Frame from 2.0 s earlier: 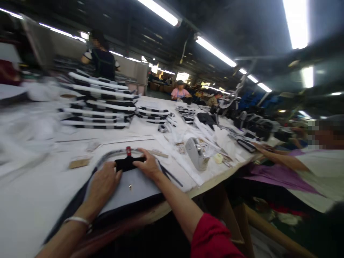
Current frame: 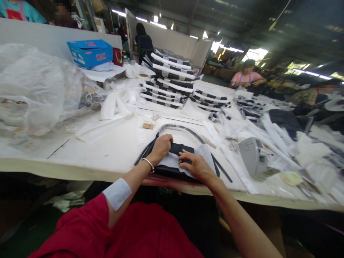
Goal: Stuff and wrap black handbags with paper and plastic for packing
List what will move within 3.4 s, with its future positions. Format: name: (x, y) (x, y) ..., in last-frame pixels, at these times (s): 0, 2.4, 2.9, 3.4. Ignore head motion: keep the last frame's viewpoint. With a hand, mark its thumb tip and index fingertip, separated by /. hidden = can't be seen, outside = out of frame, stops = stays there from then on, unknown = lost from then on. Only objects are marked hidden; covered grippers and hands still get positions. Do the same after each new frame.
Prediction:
black handbag with tissue-covered flap: (177, 161) hidden (179, 153) (177, 157)

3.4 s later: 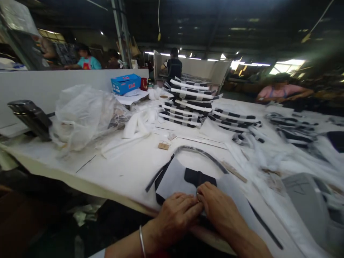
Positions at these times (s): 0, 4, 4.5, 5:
right hand: (204, 194)/(199, 193) outside outside unknown

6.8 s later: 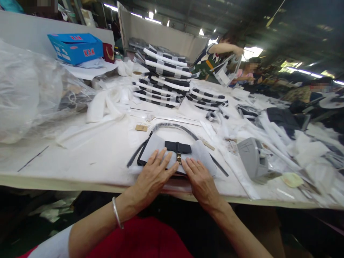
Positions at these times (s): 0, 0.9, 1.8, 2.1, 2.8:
black handbag with tissue-covered flap: (176, 156) (178, 159) (174, 151) (174, 151) (170, 150)
long narrow white foam strip: (173, 174) (176, 179) (172, 163) (172, 165) (167, 170)
left hand: (168, 172)/(179, 164) (173, 174)/(177, 167) (171, 163)/(180, 155) (169, 164)/(179, 158) (164, 169)/(174, 164)
right hand: (192, 174)/(182, 163) (188, 174)/(182, 162) (185, 161)/(182, 154) (181, 163)/(178, 157) (177, 170)/(174, 158)

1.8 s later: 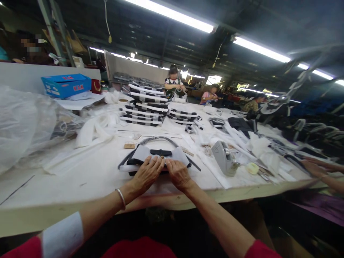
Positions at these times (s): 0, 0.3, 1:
long narrow white foam strip: (159, 170) (159, 171) (155, 176)
left hand: (157, 169)/(165, 161) (156, 171)/(164, 164) (152, 175)/(161, 170)
right hand: (169, 166)/(166, 161) (167, 169)/(164, 164) (164, 175)/(160, 165)

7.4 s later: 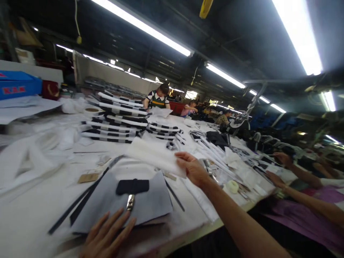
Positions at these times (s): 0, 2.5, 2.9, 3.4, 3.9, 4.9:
black handbag with tissue-covered flap: (128, 201) (137, 195) (141, 200) (137, 198) (137, 197) (134, 199)
white rectangular foam sheet: (156, 157) (113, 212) (120, 215) (122, 213) (121, 211) (121, 202)

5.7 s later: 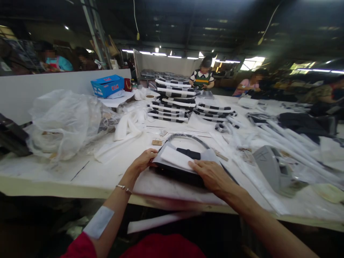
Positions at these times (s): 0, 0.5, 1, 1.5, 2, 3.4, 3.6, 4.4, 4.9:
long narrow white foam strip: (161, 220) (161, 220) (184, 215) (204, 211) (186, 183) (183, 179) (185, 178) (187, 176) (182, 164)
white rectangular foam sheet: (182, 159) (182, 160) (189, 167) (188, 164) (189, 160) (187, 166) (186, 166) (188, 165) (187, 157)
left hand: (161, 155)/(159, 153) (181, 171)/(188, 165) (180, 177)/(187, 174) (183, 179)/(190, 163) (185, 169)/(190, 166) (183, 176)/(191, 167) (183, 175)/(191, 168) (185, 174)/(193, 166) (182, 167)/(193, 158)
right hand: (202, 169)/(189, 163) (202, 174)/(188, 167) (171, 197)/(155, 195) (193, 230)/(192, 220) (179, 182)/(181, 184) (196, 180)/(195, 186) (199, 179)/(193, 170) (196, 184)/(195, 166) (203, 167)/(196, 156)

